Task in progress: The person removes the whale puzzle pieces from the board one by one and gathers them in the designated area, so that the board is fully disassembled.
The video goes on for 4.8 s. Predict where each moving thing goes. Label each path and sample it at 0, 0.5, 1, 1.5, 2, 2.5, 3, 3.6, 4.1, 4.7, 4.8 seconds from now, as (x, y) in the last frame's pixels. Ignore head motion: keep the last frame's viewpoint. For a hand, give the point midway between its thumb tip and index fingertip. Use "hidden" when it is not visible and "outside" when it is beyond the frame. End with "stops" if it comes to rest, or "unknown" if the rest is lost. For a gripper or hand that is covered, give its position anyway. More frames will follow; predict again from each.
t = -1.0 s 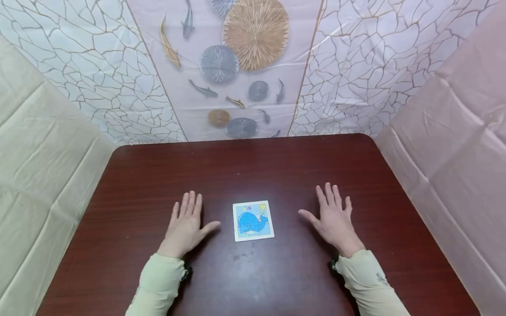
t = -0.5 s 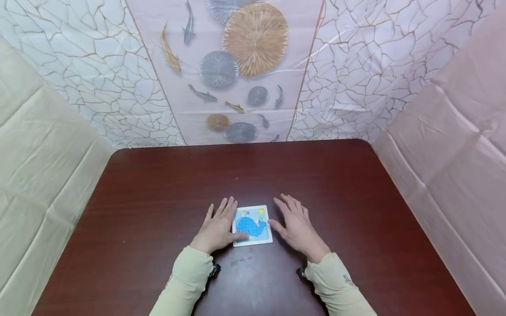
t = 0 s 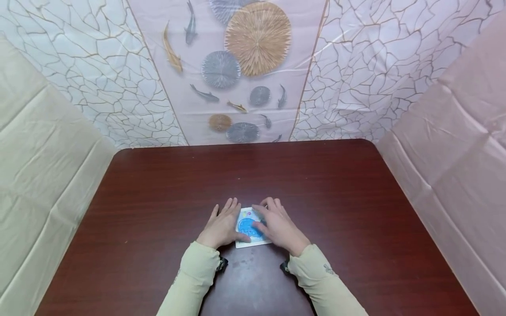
right hand: (257, 213) (249, 216) stops

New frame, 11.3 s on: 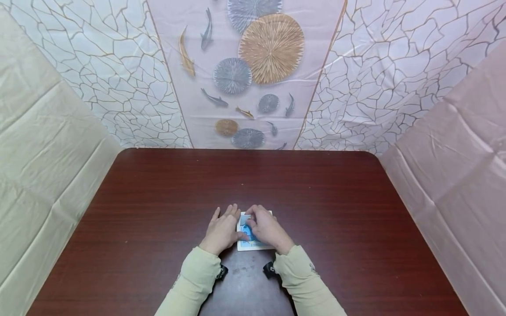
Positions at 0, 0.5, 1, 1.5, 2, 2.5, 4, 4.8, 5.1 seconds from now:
light blue corner puzzle piece: (245, 219) (245, 220) (246, 222) (248, 221) (274, 208) (298, 210) stops
left hand: (250, 223) (248, 221) (249, 221) (249, 222) (250, 220) (249, 234) (254, 231) stops
right hand: (252, 217) (252, 218) (251, 223) (252, 221) (279, 208) (303, 208) (307, 209) (280, 205) (265, 211)

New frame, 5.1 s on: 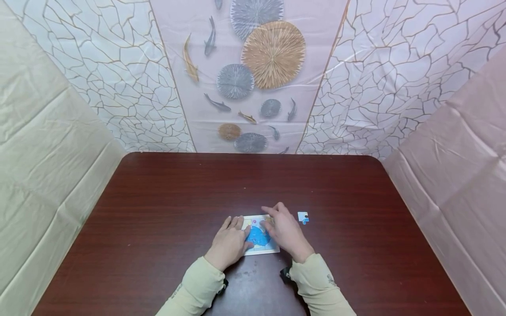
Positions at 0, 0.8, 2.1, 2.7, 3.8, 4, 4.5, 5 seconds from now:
right hand: (267, 214) (260, 222) stops

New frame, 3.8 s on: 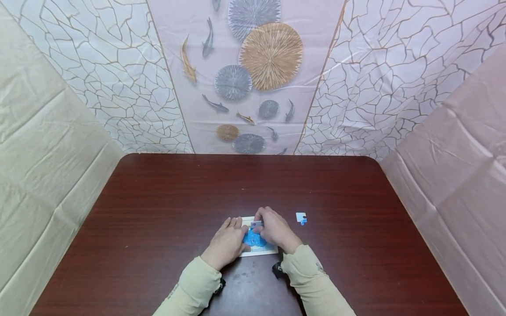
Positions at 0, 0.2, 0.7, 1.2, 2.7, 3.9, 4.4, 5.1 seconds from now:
puzzle piece with pink fish: (256, 224) (257, 224) (258, 228) (259, 224) (314, 212) (319, 214) stops
right hand: (260, 225) (260, 227) (260, 227) (261, 225) (319, 207) (323, 211) stops

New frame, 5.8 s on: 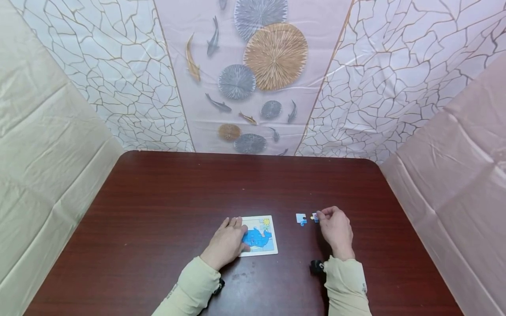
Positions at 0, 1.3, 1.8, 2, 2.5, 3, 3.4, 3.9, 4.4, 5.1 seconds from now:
right hand: (324, 212) (271, 225) stops

